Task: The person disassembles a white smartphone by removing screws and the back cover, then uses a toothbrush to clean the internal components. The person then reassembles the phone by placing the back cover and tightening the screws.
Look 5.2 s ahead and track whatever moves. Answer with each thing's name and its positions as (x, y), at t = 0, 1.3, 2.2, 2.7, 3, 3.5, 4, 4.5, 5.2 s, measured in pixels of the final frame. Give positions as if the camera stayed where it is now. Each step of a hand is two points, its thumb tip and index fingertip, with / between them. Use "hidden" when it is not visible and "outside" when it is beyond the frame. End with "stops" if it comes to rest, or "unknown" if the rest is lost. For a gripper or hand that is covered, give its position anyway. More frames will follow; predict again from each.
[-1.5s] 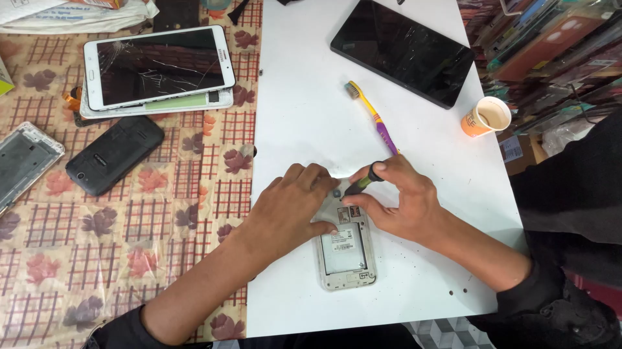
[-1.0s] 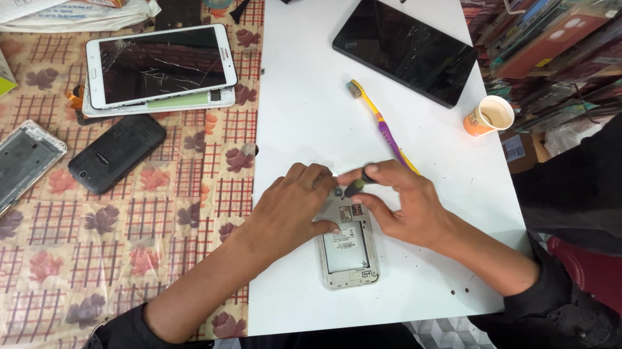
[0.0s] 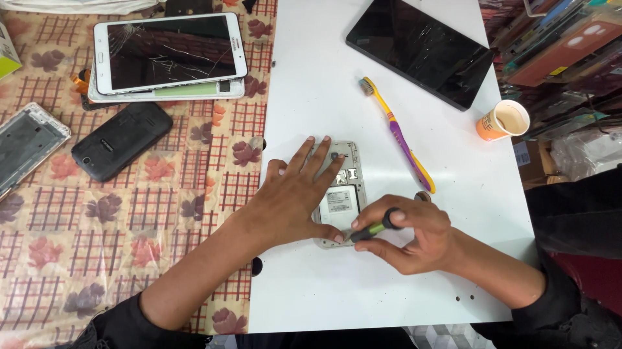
green and black screwdriver: (374, 229) (362, 241) (365, 240) (368, 247) (367, 243) (375, 245) (382, 249) (373, 248) (374, 237)
right hand: (360, 247)/(389, 211) (356, 264)/(376, 238) (376, 253)/(389, 239) (370, 256)/(382, 246) (373, 249)/(379, 241) (365, 256)/(388, 236) (368, 252)/(387, 243) (375, 254)/(374, 245) (384, 244)/(385, 232)

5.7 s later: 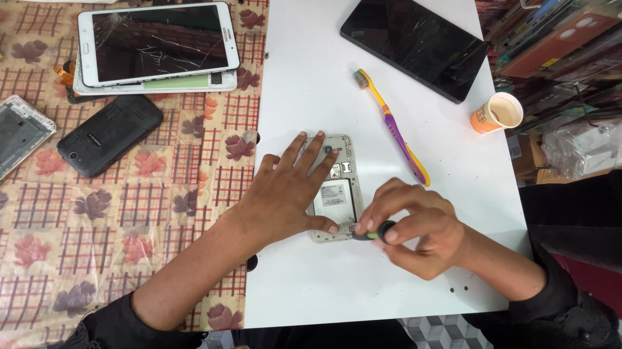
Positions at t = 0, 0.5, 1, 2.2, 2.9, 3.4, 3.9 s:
left hand: (333, 236)/(333, 151) (334, 236)/(334, 151) (332, 234)/(332, 151) (331, 237)/(339, 159) (251, 175)/(261, 179) (253, 181)/(264, 179) (325, 220)/(322, 159)
right hand: (378, 237)/(388, 232) (360, 255)/(382, 246) (381, 246)/(388, 241) (367, 249)/(391, 236) (365, 248)/(386, 223) (358, 252)/(380, 235) (358, 249)/(383, 241)

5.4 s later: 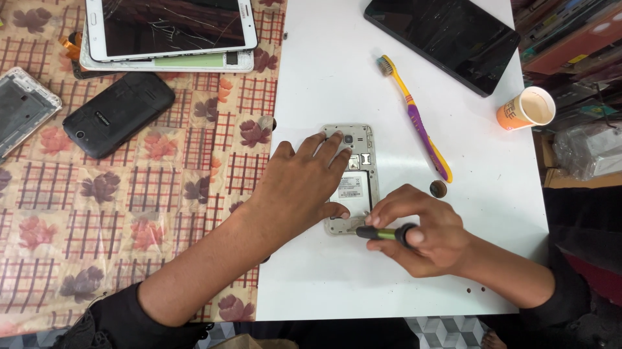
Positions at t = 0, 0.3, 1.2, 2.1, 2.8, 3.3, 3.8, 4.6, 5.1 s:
white smartphone with back cover off: (350, 179) (350, 179) (351, 180) (360, 184) stops
green and black screwdriver: (386, 234) (387, 226) (387, 230) (384, 241) (378, 236) (378, 240) (381, 246) (376, 246) (377, 237)
left hand: (339, 219)/(339, 154) (340, 219)/(339, 152) (339, 221)/(338, 154) (347, 229)/(350, 160) stops
right hand: (371, 245)/(406, 232) (381, 240)/(408, 215) (375, 244)/(402, 221) (369, 251)/(399, 238) (379, 249)/(398, 235) (381, 247)/(396, 239) (374, 256)/(404, 254) (375, 278)/(393, 255) (370, 248)/(393, 232)

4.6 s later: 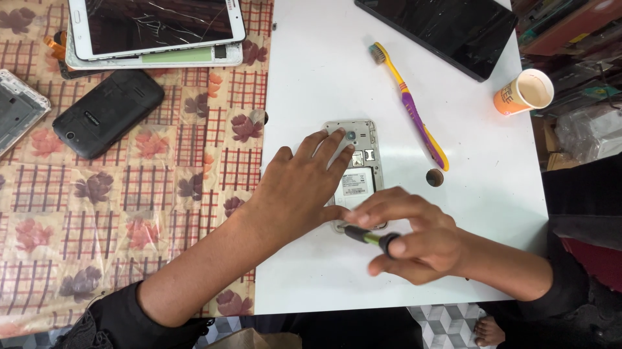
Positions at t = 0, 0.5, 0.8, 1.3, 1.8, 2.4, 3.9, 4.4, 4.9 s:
green and black screwdriver: (371, 238) (372, 229) (378, 236) (401, 226) (398, 221) (400, 212) (397, 213) (396, 207) (399, 218)
left hand: (341, 220)/(345, 147) (342, 218)/(342, 150) (342, 220)/(344, 150) (342, 229)/(355, 156) (335, 227)/(348, 153) stops
right hand: (372, 270)/(388, 247) (366, 240)/(388, 223) (373, 244)/(397, 234) (397, 230)/(406, 217) (395, 223)/(404, 211) (399, 225)/(416, 206) (399, 229)/(415, 219) (400, 215)/(410, 198) (397, 227)/(407, 222)

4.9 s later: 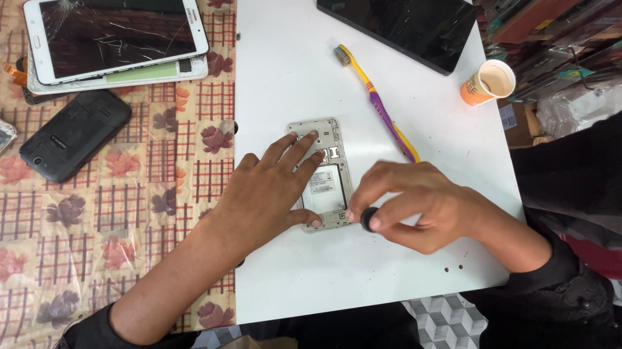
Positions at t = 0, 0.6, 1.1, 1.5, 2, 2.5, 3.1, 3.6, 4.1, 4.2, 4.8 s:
white smartphone with back cover off: (322, 174) (322, 175) (320, 176) (319, 174) (317, 179) (314, 184) (315, 189) (315, 189) (315, 189) (315, 187) (333, 211)
green and black screwdriver: (365, 218) (368, 220) (381, 212) (475, 192) (460, 184) (458, 180) (457, 168) (416, 183) (388, 182) (387, 174) (369, 164)
left hand: (315, 227)/(318, 153) (315, 229)/(318, 153) (314, 226)/(323, 162) (353, 229)/(359, 215) (331, 228)/(332, 227) (337, 230)/(324, 236) (288, 184)/(315, 171) (247, 167)/(241, 170) (283, 168)/(278, 137) (302, 182)/(302, 136) (326, 216)/(329, 166)
right hand: (367, 226)/(369, 222) (366, 229)/(381, 228) (384, 222)/(390, 211) (443, 181)/(478, 162) (438, 188)/(521, 171) (439, 180)/(514, 164) (440, 170)/(487, 141) (403, 189)/(449, 164) (379, 192)/(420, 169) (377, 184)/(423, 163) (364, 177)/(392, 148)

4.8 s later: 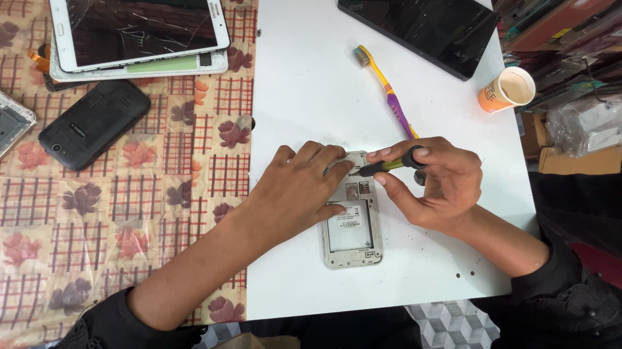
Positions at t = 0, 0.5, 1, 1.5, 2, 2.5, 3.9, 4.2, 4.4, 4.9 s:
white smartphone with back cover off: (347, 209) (348, 211) (356, 224) (356, 224) (356, 224) (359, 227) (358, 222) stops
green and black screwdriver: (389, 165) (384, 166) (393, 149) (384, 161) (377, 163) (371, 158) (378, 154) (373, 155) (378, 153) (398, 170)
left hand: (339, 215)/(345, 165) (339, 216)/(345, 166) (282, 179)/(284, 143) (63, 125)/(31, 104) (165, 32)/(151, 4) (343, 179)/(342, 155) (341, 175)/(348, 161) (338, 173)/(341, 160) (338, 174)/(343, 157) (288, 155)/(286, 153)
right hand: (381, 177)/(416, 150) (375, 180)/(402, 156) (376, 166)/(413, 129) (368, 179)/(408, 148) (365, 177)/(398, 151) (360, 172)/(379, 133) (372, 170)/(389, 134) (365, 174)/(382, 137) (369, 173)/(393, 135) (373, 190)/(422, 160)

